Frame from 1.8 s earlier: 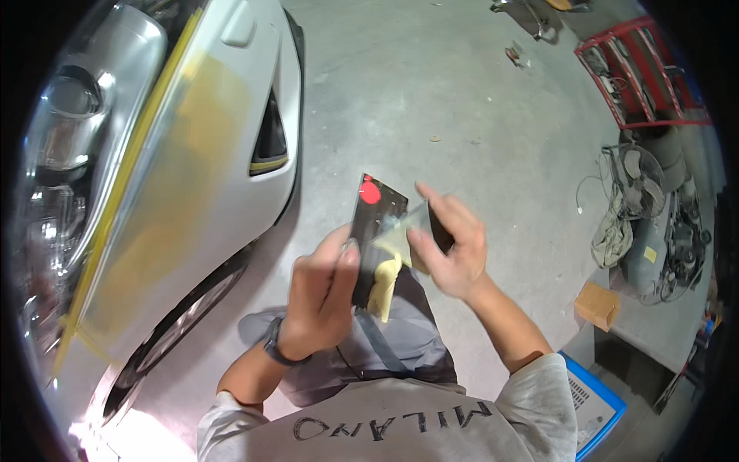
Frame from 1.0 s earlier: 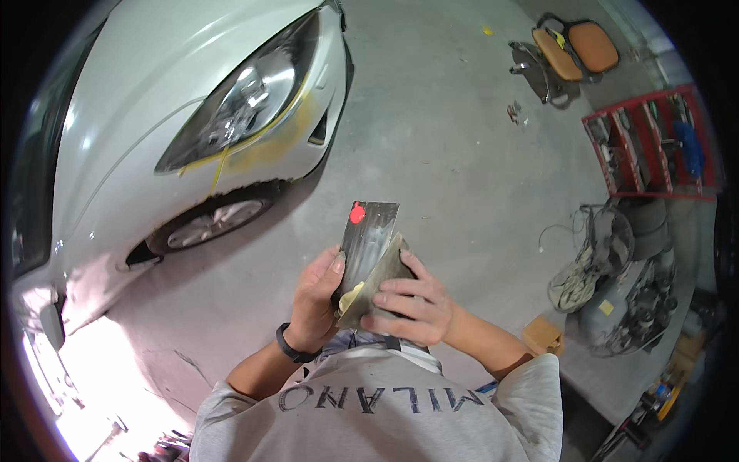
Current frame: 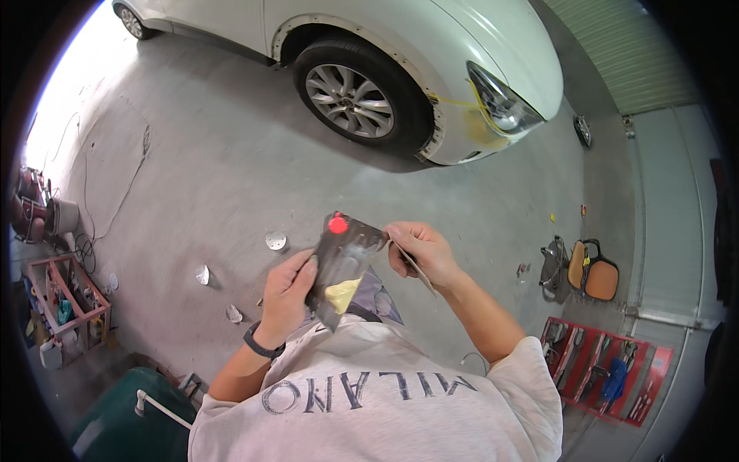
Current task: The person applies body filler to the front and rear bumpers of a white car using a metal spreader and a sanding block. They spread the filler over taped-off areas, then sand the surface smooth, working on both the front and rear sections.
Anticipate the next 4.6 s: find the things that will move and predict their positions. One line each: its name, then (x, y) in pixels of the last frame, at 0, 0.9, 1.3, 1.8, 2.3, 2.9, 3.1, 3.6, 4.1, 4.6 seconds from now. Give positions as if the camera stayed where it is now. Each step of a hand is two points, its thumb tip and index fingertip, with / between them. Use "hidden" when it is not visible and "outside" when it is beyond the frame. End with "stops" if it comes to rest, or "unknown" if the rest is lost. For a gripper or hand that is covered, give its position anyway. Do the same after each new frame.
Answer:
metal mixing plate with red dot and yellow filler: (344, 266) (213, 79) (138, 56) (128, 13) hidden hidden hidden hidden hidden hidden
plain metal spreader blade: (411, 263) (249, 52) (165, 31) outside hidden hidden hidden hidden hidden hidden
left hand: (315, 264)/(327, 255) (231, 235)/(232, 236) (131, 111)/(133, 110) (112, 91)/(114, 90) (133, 43)/(134, 44) (80, 67)/(80, 70) (72, 68)/(73, 72) unknown
right hand: (395, 227)/(389, 256) (232, 50)/(235, 54) (155, 34)/(155, 37) outside/(140, 2) unknown

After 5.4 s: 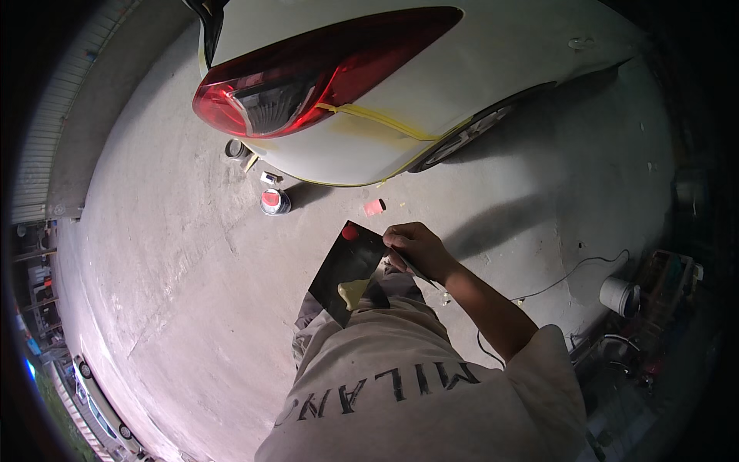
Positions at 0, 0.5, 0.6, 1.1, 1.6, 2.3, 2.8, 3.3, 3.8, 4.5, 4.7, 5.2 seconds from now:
metal mixing plate with red dot and yellow filler: (348, 270) (336, 249) (324, 243) (297, 247) (326, 244) (250, 251) (289, 240) (312, 224) (295, 222) (282, 227) (283, 226) (265, 226)
plain metal spreader blade: (412, 268) (397, 269) (379, 269) (335, 285) (351, 288) (227, 276) (299, 279) (389, 215) (403, 162) (389, 156) (385, 153) (372, 148)
left hand: (339, 280)/(353, 277) (275, 315)/(280, 320) (257, 316)/(260, 322) (274, 230)/(285, 232) (305, 229)/(317, 230) (249, 228)/(254, 239) (283, 217)/(294, 231) (306, 209)/(313, 218) (289, 208)/(295, 217) (283, 212)/(289, 219) (283, 212)/(289, 219) (276, 215)/(281, 222)
right hand: (385, 239)/(386, 255) (380, 234)/(375, 247) (368, 232)/(362, 244) (350, 253)/(334, 255) (363, 278)/(384, 263) (214, 268)/(211, 266) (280, 278)/(285, 271) (398, 215)/(408, 215) (407, 157)/(423, 168) (391, 150)/(410, 163) (385, 148)/(406, 161) (369, 143)/(395, 155)

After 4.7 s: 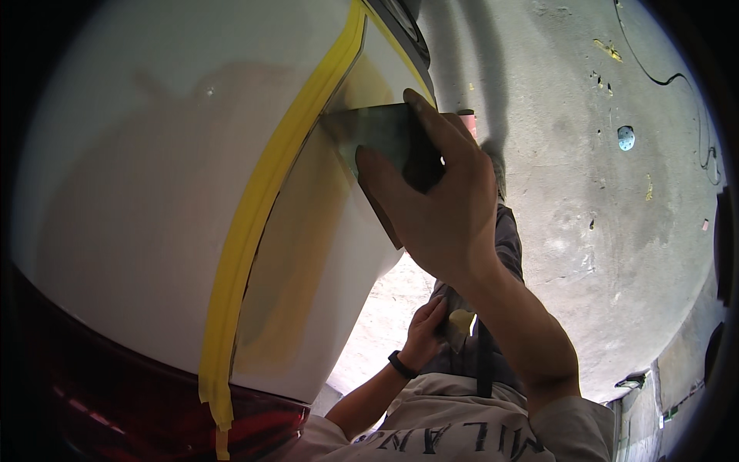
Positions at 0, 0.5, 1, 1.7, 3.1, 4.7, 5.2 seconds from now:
metal mixing plate with red dot and yellow filler: (457, 314) (446, 332) hidden hidden (463, 310) hidden (471, 284)
plain metal spreader blade: (385, 156) (363, 201) (344, 258) (320, 325) (324, 284) (300, 295) (333, 171)
left hand: (439, 307)/(452, 299) (439, 311)/(450, 305) (449, 310)/(460, 306) (445, 308)/(458, 304) (435, 300)/(451, 287) (449, 295)/(463, 291) (444, 289)/(459, 277)
right hand: (371, 158)/(415, 101) (348, 211)/(392, 134) (334, 270)/(366, 178) (315, 345)/(330, 251) (364, 344)/(337, 317) (333, 351)/(312, 320) (386, 184)/(350, 171)

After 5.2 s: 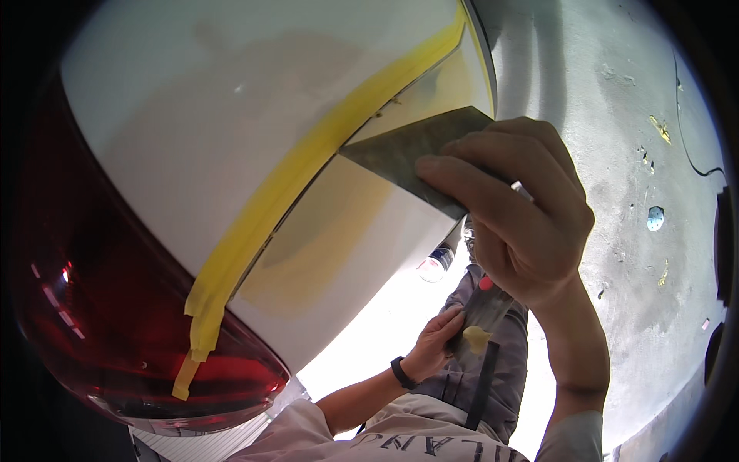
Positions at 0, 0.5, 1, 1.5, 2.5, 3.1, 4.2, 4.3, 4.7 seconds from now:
metal mixing plate with red dot and yellow filler: (482, 320) (481, 319) (482, 305) (514, 312) (475, 330) (483, 318) (483, 313) stops
plain metal spreader blade: (421, 158) (462, 95) (582, 170) (573, 304) (323, 326) (422, 157) (556, 229) (544, 222) (481, 163)
left hand: (455, 317)/(472, 310) (453, 318)/(468, 311) (454, 304)/(474, 297) (483, 307)/(503, 303) (454, 317)/(472, 318) (461, 316)/(478, 313) (461, 313)/(479, 307) stops
right hand: (463, 188)/(442, 163) (498, 111)/(477, 93) (596, 164)/(593, 136) (564, 323)/(568, 309) (341, 370)/(318, 333) (477, 145)/(457, 143) (580, 237)/(578, 220) (568, 218)/(563, 198) (501, 133)/(486, 126)

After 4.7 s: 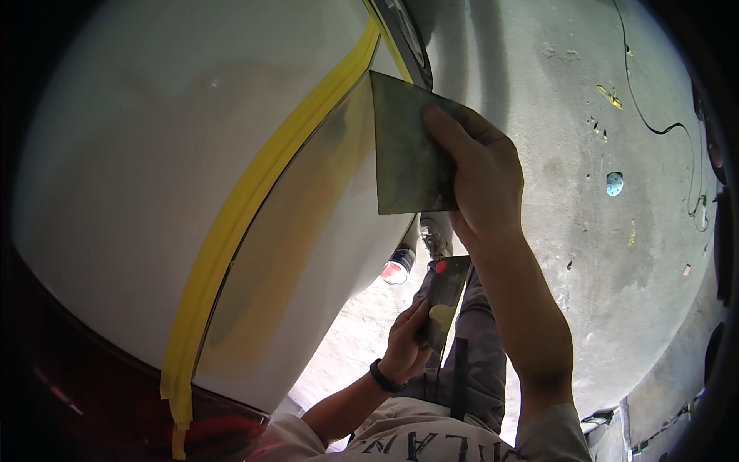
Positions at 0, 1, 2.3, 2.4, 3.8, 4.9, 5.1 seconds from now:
metal mixing plate with red dot and yellow filler: (445, 300) hidden hidden hidden (437, 312) (433, 317) (445, 335)
plain metal spreader blade: (416, 148) (319, 319) (304, 367) (316, 369) (228, 323) (547, 221) (500, 316)
right hand: (432, 112)/(417, 109) (337, 283)/(327, 253) (328, 341)/(316, 306) (343, 345)/(330, 307) (276, 284)/(241, 285) (568, 231)/(571, 203) (508, 324)/(506, 310)

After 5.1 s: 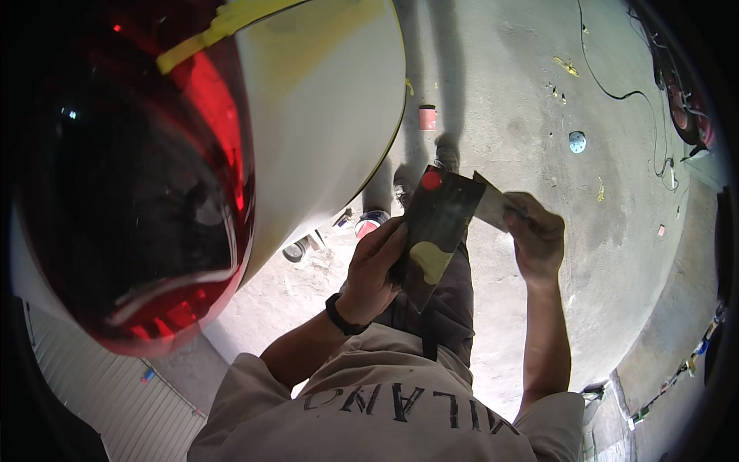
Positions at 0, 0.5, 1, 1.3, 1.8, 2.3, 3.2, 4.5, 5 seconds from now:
metal mixing plate with red dot and yellow filler: (436, 233) (420, 312) (428, 410) (407, 431) (284, 416) (268, 418) (337, 356) (293, 361) (267, 264)
plain metal spreader blade: (494, 204) (505, 316) (484, 384) (434, 418) (320, 421) (308, 412) (374, 355) (317, 360) (343, 256)
left hand: (394, 239)/(412, 219) (384, 316)/(402, 296) (400, 415)/(418, 401) (388, 435)/(398, 424) (273, 416)/(280, 411) (259, 418)/(266, 416) (317, 358)/(327, 350) (284, 361)/(291, 354) (275, 277)/(273, 268)
right hand: (505, 213)/(499, 197) (510, 333)/(513, 323) (492, 387)/(493, 377) (442, 420)/(452, 401) (319, 419)/(314, 414) (317, 415)/(306, 415) (381, 351)/(391, 334) (326, 374)/(315, 375) (343, 258)/(331, 236)

